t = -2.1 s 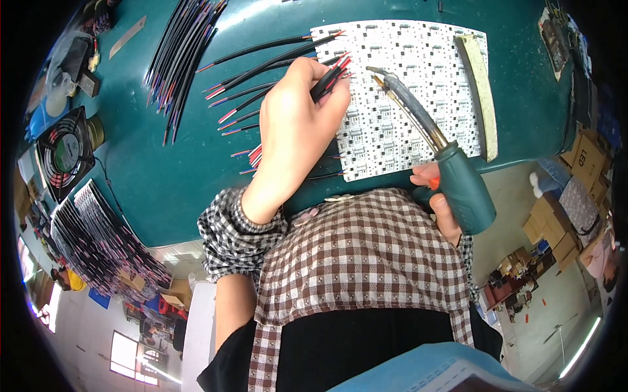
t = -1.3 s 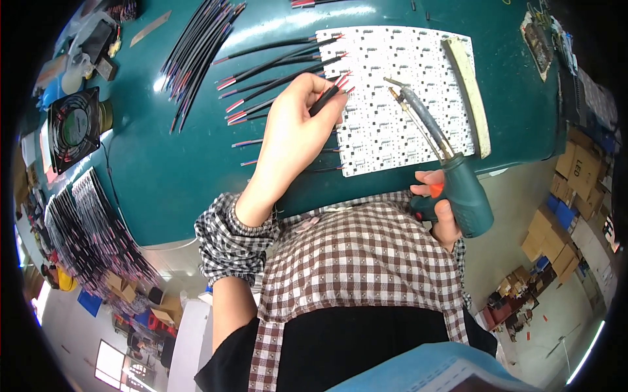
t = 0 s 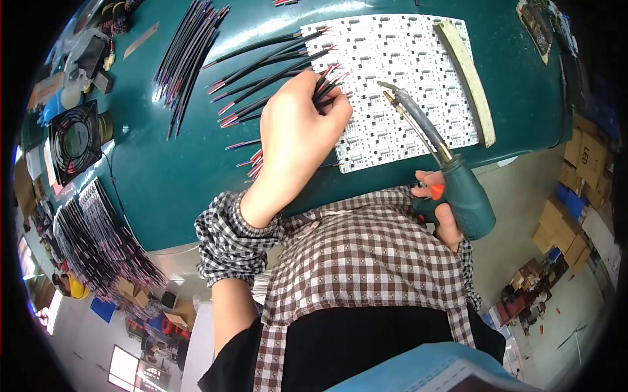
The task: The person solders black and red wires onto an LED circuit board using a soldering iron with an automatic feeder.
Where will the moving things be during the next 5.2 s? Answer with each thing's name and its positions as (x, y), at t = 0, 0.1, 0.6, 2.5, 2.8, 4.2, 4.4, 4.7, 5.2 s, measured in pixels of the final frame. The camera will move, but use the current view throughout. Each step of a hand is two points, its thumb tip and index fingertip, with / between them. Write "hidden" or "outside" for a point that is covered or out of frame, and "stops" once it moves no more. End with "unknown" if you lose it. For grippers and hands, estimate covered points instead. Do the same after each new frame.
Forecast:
green soldering gun with solder feeder: (456, 172) (451, 173) (442, 172) (440, 173) (436, 170) (438, 165) stops
right hand: (440, 208)/(428, 170) (438, 210)/(425, 176) (416, 209)/(428, 165) (408, 215)/(427, 161) (408, 208)/(426, 157) (411, 202)/(428, 152) (407, 204)/(424, 154) stops

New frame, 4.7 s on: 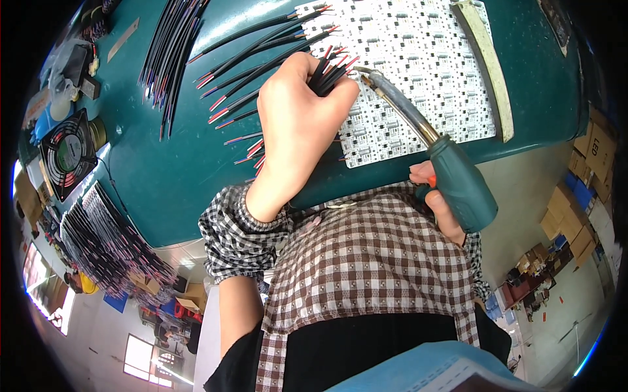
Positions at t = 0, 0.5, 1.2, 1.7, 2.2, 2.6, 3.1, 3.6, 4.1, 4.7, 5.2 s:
green soldering gun with solder feeder: (446, 157) (448, 157) (471, 158) (472, 164) (474, 171) (474, 175) (468, 178) (461, 183) (449, 176) (447, 177) (453, 176)
small bunch of black and red wires: (325, 77) (325, 77) (198, 241) (193, 161) (320, 98) (319, 110) (324, 89) (328, 84) stops
left hand: (341, 83)/(322, 84) (340, 83)/(322, 84) (200, 216)/(165, 169) (197, 134)/(193, 93) (348, 109)/(336, 106) (350, 121)/(342, 115) (343, 102)/(332, 102) (346, 102)/(335, 100) stops
right hand: (415, 196)/(435, 143) (414, 200)/(437, 143) (452, 201)/(439, 155) (454, 203)/(443, 160) (454, 209)/(443, 165) (451, 214)/(444, 166) (444, 219)/(441, 167) (435, 222)/(442, 170) (421, 215)/(441, 163) stops

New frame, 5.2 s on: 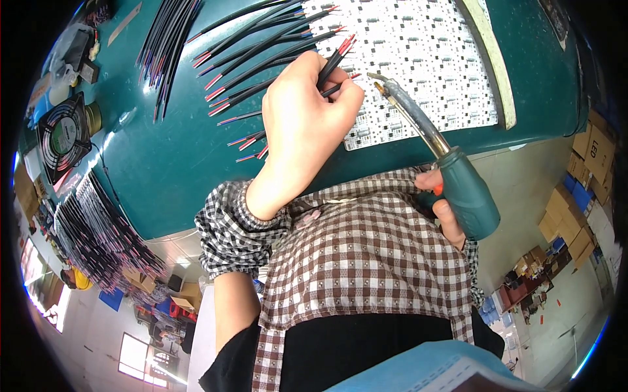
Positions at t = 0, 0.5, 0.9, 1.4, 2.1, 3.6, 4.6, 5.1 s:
green soldering gun with solder feeder: (454, 166) (452, 163) (451, 164) (448, 164) (455, 160) (476, 166) (467, 167) (459, 173)
small bunch of black and red wires: (330, 68) (330, 67) (330, 66) (329, 66) (332, 74) (317, 102) (328, 73) (332, 77)
left hand: (347, 84)/(332, 86) (346, 83)/(331, 85) (347, 83)/(331, 86) (347, 82)/(332, 84) (349, 82)/(332, 85) (331, 98)/(330, 80) (343, 86)/(330, 87) (347, 90)/(334, 90)
right hand: (423, 206)/(444, 153) (422, 203)/(441, 149) (421, 201)/(440, 151) (420, 204)/(438, 153) (428, 199)/(446, 143) (458, 206)/(444, 163) (442, 208)/(446, 155) (441, 209)/(434, 183)

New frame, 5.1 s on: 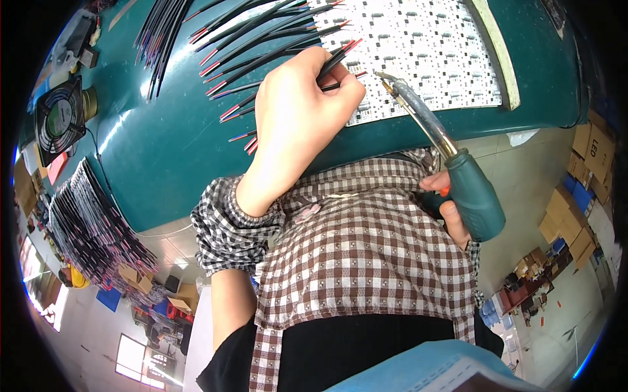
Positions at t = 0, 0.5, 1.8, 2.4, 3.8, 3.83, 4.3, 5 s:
small bunch of black and red wires: (330, 67) (330, 69) (328, 74) (328, 75) (330, 80) (330, 80) (330, 71) (331, 69)
right hand: (444, 205)/(436, 179) (425, 205)/(443, 156) (427, 208)/(445, 155) (424, 206)/(440, 159) (432, 210)/(446, 150) (431, 209)/(446, 151) (427, 205)/(437, 158) (422, 206)/(441, 156)

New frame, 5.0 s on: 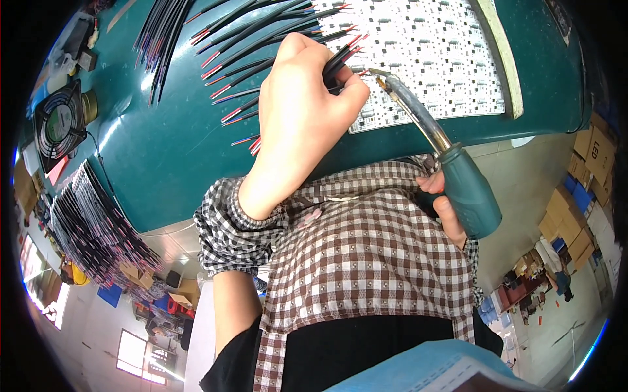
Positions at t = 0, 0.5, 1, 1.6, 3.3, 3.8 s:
green soldering gun with solder feeder: (455, 163) (461, 166) (482, 165) (479, 154) (460, 155) (460, 157)
small bunch of black and red wires: (336, 65) (335, 64) (284, 70) (319, 67) (336, 64) hidden
left hand: (350, 80)/(335, 77) (349, 79)/(333, 75) (287, 75)/(299, 32) (344, 71)/(334, 65) (352, 72)/(336, 70) unknown
right hand: (425, 203)/(444, 152) (432, 206)/(448, 147) (459, 203)/(449, 159) (459, 190)/(446, 149) (444, 191)/(436, 168) (433, 196)/(441, 156)

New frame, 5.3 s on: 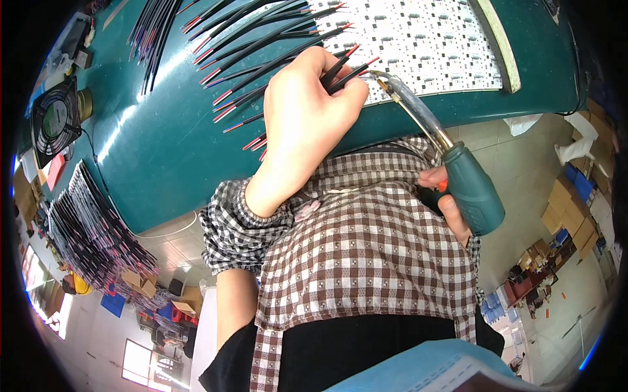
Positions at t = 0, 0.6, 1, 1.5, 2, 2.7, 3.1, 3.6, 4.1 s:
green soldering gun with solder feeder: hidden (468, 158) (424, 155) (464, 157) (456, 161) (450, 156) (447, 160) (468, 159) (498, 149)
small bunch of black and red wires: (334, 77) (338, 74) (294, 87) (320, 67) (323, 79) (329, 76) (330, 78) (344, 61) (253, 109)
left hand: (353, 82)/(335, 80) (357, 79)/(338, 76) (301, 70)/(304, 66) (341, 67)/(329, 71) (341, 87)/(327, 91) (346, 82)/(331, 88) (347, 85)/(330, 91) (359, 72)/(337, 77) (264, 99)/(270, 89)

